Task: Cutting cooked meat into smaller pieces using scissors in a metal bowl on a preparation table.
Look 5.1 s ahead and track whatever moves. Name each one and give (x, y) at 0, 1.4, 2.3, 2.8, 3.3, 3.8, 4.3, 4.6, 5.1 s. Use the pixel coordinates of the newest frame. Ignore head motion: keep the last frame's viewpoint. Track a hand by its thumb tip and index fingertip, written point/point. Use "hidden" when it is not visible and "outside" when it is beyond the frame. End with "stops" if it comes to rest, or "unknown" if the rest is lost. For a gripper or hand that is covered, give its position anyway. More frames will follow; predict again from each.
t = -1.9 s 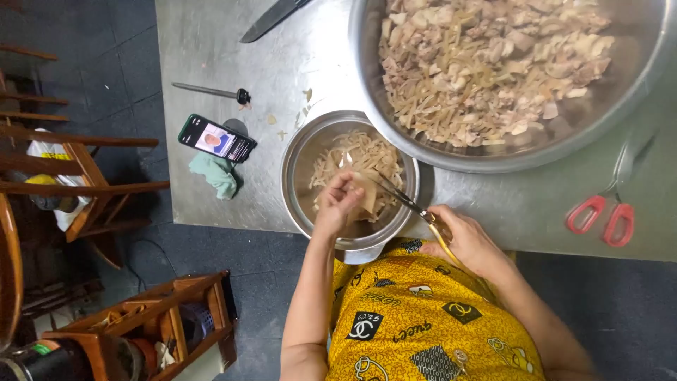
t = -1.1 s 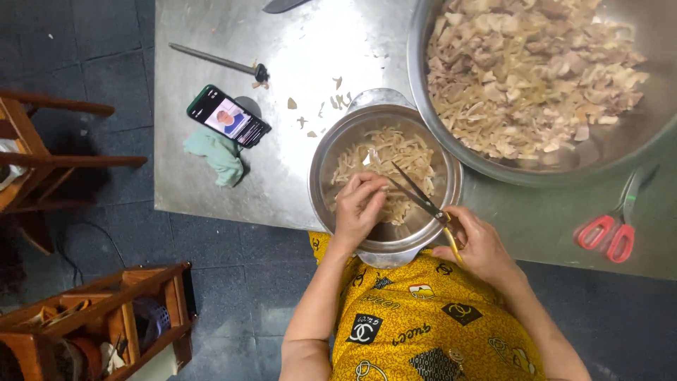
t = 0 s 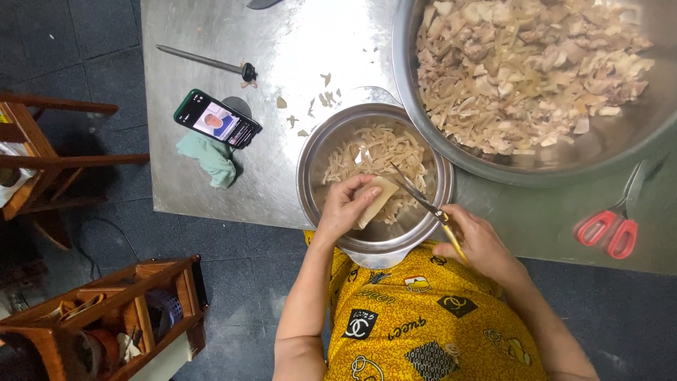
gold-handled scissors: (439, 215) (428, 217) (458, 172) (444, 178) (445, 184) (435, 186) (434, 181) (446, 170) (453, 194)
flat pale piece of cooked pork skin: (376, 201) (378, 209) hidden hidden (400, 208) (400, 208) (400, 208) (400, 208) (375, 179)
left hand: (383, 193)/(384, 183) (386, 196)/(386, 196) (418, 205)/(419, 191) (406, 214)/(408, 204) (345, 182)/(342, 176) (231, 197)/(228, 196) (197, 229)/(195, 221) (350, 197)/(340, 171) (364, 169)/(364, 154)
right hand: (432, 254)/(441, 217) (418, 246)/(428, 217) (419, 198)/(429, 178) (416, 211)/(418, 185) (416, 211)/(423, 186) (408, 207)/(413, 193) (409, 202)/(413, 188) (416, 200)/(422, 174) (426, 231)/(440, 194)

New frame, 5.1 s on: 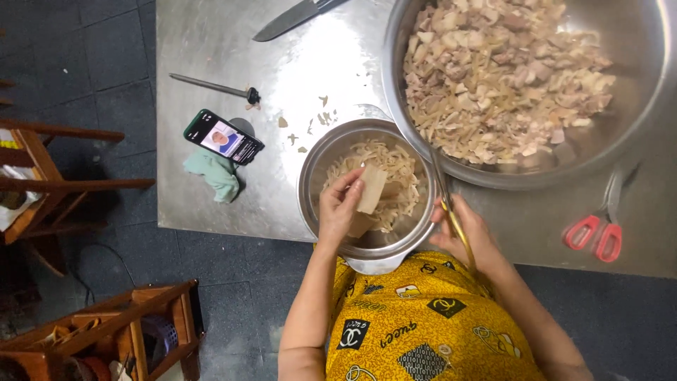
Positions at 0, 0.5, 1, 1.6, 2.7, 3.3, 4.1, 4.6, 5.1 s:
gold-handled scissors: (445, 203) (428, 219) (427, 229) (424, 226) (426, 224) (427, 228) (423, 226) (427, 223) (425, 228)
flat pale piece of cooked pork skin: (371, 188) (385, 213) (381, 215) (385, 221) (389, 220) (383, 207) (386, 211) (388, 214) (380, 206)
left hand: (361, 181)/(360, 167) (389, 205)/(387, 203) (384, 208)/(386, 202) (389, 209)/(389, 205) (393, 207)/(391, 198) (378, 199)/(378, 186) (384, 201)/(384, 194) (387, 203)/(384, 195) (379, 203)/(377, 190)
right hand: (422, 239)/(433, 204) (420, 260)/(431, 213) (417, 254)/(424, 228) (413, 263)/(424, 221) (414, 258)/(425, 222) (416, 255)/(426, 232) (413, 252)/(422, 231) (414, 255)/(426, 220) (416, 255)/(427, 236)

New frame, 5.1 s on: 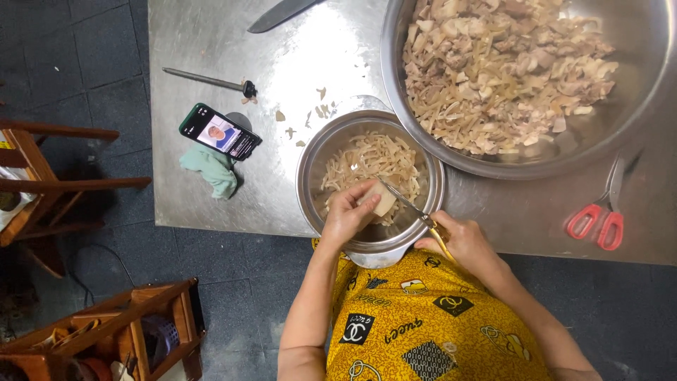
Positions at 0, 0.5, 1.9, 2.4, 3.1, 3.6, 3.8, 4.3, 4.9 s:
flat pale piece of cooked pork skin: (382, 199) (392, 206) (388, 204) (364, 212) (380, 202) (377, 191) (382, 200) (385, 200) (392, 207)
left hand: (381, 196)/(378, 183) (391, 195)/(385, 186) (384, 195)/(382, 188) (370, 186)/(363, 175) (387, 197)/(379, 184) (380, 191)/(373, 177) (382, 191)/(375, 179) (385, 194)/(381, 182) (392, 202)/(386, 192)
right hand: (418, 248)/(429, 229) (418, 249)/(429, 215) (419, 247)/(427, 224) (421, 255)/(431, 217) (413, 247)/(423, 210) (418, 243)/(425, 222) (419, 247)/(432, 207) (416, 241)/(425, 221) (415, 245)/(426, 214)

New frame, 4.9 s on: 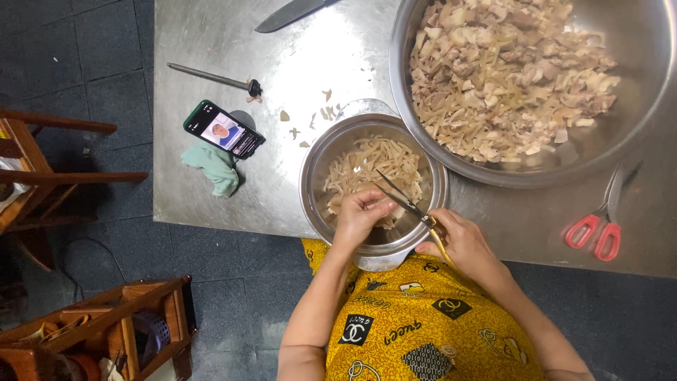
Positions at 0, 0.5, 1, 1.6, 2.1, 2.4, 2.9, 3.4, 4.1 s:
gold-handled scissors: (426, 219) (433, 218) (423, 224) (419, 229) (410, 232) (402, 223) (382, 220) (398, 218) (405, 225)
flat pale piece of cooked pork skin: (392, 210) (382, 196) (383, 212) (363, 217) (361, 209) (358, 200) (347, 197) (342, 202) (353, 205)
left hand: (393, 205)/(387, 194) (384, 197)/(375, 184) (387, 211)/(385, 200) (367, 209)/(360, 192) (371, 218)/(354, 190) (364, 209)/(351, 188) (350, 205)/(337, 183) (348, 200)/(337, 187) (357, 208)/(343, 192)
right hand: (415, 248)/(426, 218) (420, 252)/(431, 217) (410, 253)/(426, 221) (408, 265)/(422, 222) (399, 265)/(410, 226) (391, 261)/(404, 219) (366, 254)/(380, 215) (389, 250)/(396, 220) (392, 256)/(403, 220)

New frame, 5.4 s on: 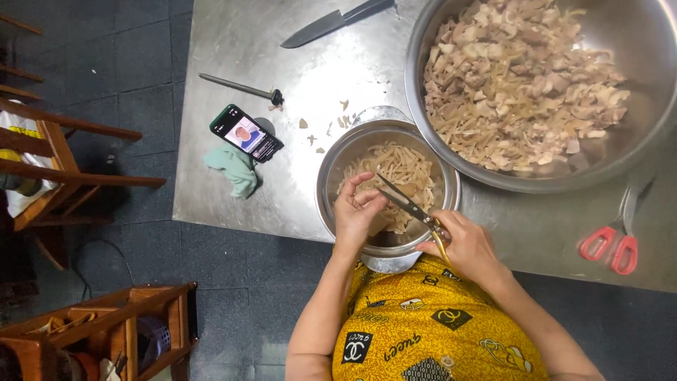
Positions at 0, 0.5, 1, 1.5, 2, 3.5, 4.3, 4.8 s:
gold-handled scissors: (429, 221) (437, 223) (430, 223) (451, 210) (445, 209) (433, 222) (435, 222) (429, 225)
long rolled piece of cooked pork skin: (400, 192) (400, 192) (400, 192) (400, 192) (373, 182) (389, 203) (401, 215) (391, 215)
left hand: (387, 198)/(368, 171) (377, 191)/(361, 168) (383, 200)/(367, 172) (386, 192)/(386, 177) (379, 181)/(374, 177) (385, 190)/(379, 174) (396, 203)/(392, 183) (389, 202)/(376, 175)
right hand: (415, 248)/(431, 219) (425, 251)/(435, 225) (415, 244)/(430, 218) (443, 240)/(447, 208) (442, 236)/(428, 216) (424, 246)/(436, 229) (422, 255)/(432, 226) (421, 249)/(428, 233)

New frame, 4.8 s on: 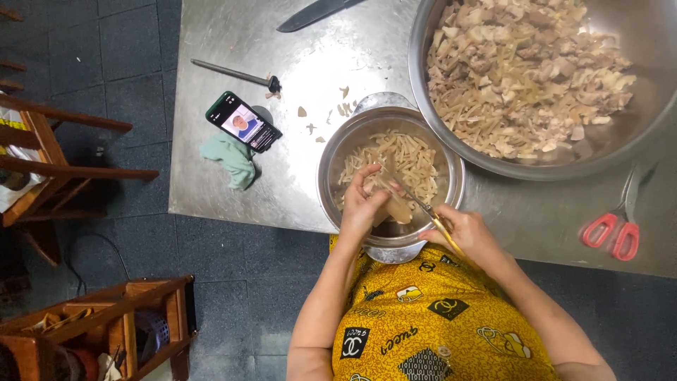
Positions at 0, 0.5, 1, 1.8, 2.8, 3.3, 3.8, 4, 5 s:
gold-handled scissors: (432, 214) (442, 195) (420, 181) (429, 162) (434, 207) (430, 200) (431, 208) (431, 205) (447, 190)
long rolled piece of cooked pork skin: (395, 204) (412, 201) (406, 193) (401, 183) (377, 148) (390, 156) (391, 166) (406, 181) (386, 208)
left hand: (392, 191)/(379, 164) (414, 191)/(405, 164) (406, 190)/(400, 160) (381, 175)/(391, 182) (376, 164)/(376, 156) (394, 173)/(399, 172) (389, 183)/(394, 180) (403, 198)/(407, 196) (350, 210)/(359, 184)
right hand: (424, 239)/(431, 222) (416, 216)/(430, 192) (415, 195)/(417, 173) (412, 183)/(419, 164) (417, 236)/(440, 205) (415, 229)/(433, 200) (417, 229)/(428, 212) (418, 227)/(428, 215) (425, 216)/(425, 197)

